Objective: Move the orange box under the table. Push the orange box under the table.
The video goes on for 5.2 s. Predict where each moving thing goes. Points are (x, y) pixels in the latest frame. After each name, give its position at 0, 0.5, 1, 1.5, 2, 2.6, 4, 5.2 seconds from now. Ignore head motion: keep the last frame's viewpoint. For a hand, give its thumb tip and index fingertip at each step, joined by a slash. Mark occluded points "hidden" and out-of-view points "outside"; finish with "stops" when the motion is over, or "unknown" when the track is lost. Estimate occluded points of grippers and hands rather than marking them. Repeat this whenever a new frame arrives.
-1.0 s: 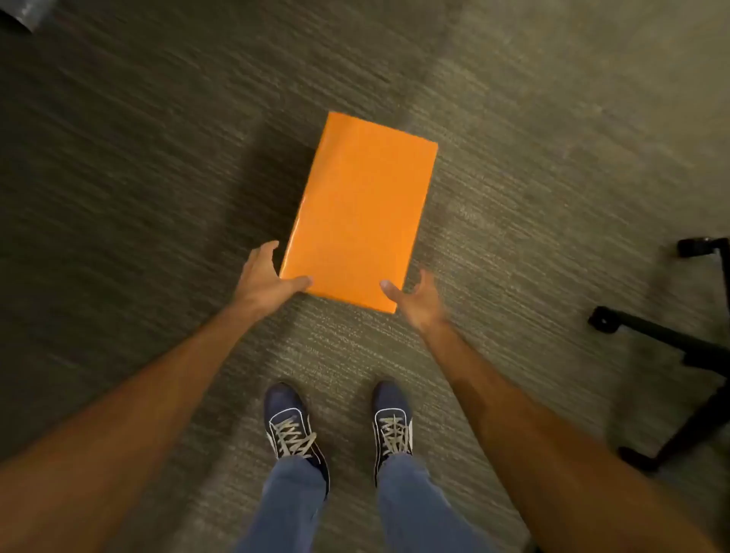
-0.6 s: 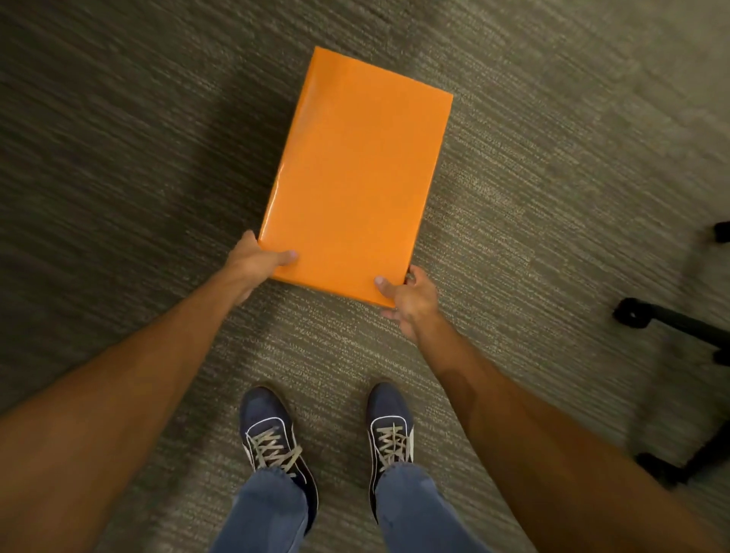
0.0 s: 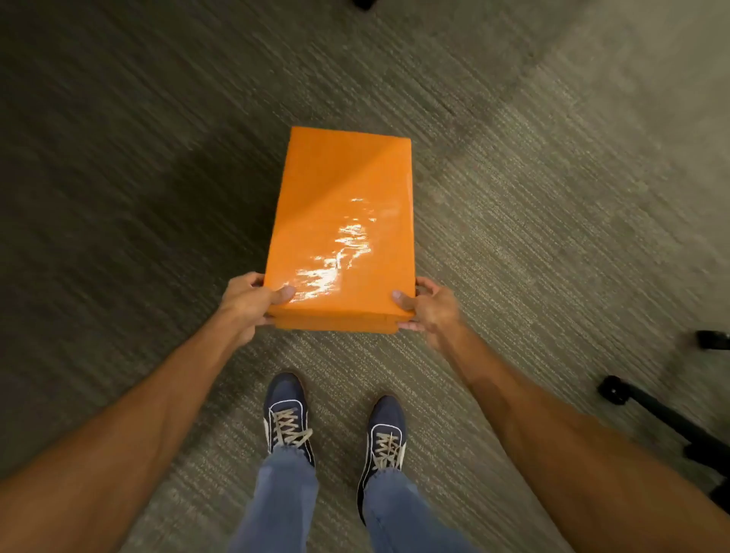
orange box: (343, 228) (91, 269) outside outside outside outside outside outside
left hand: (296, 292)/(279, 281) (55, 410)/(16, 380) outside outside outside outside outside outside
right hand: (392, 296)/(410, 280) (208, 327)/(244, 281) outside outside outside outside outside outside

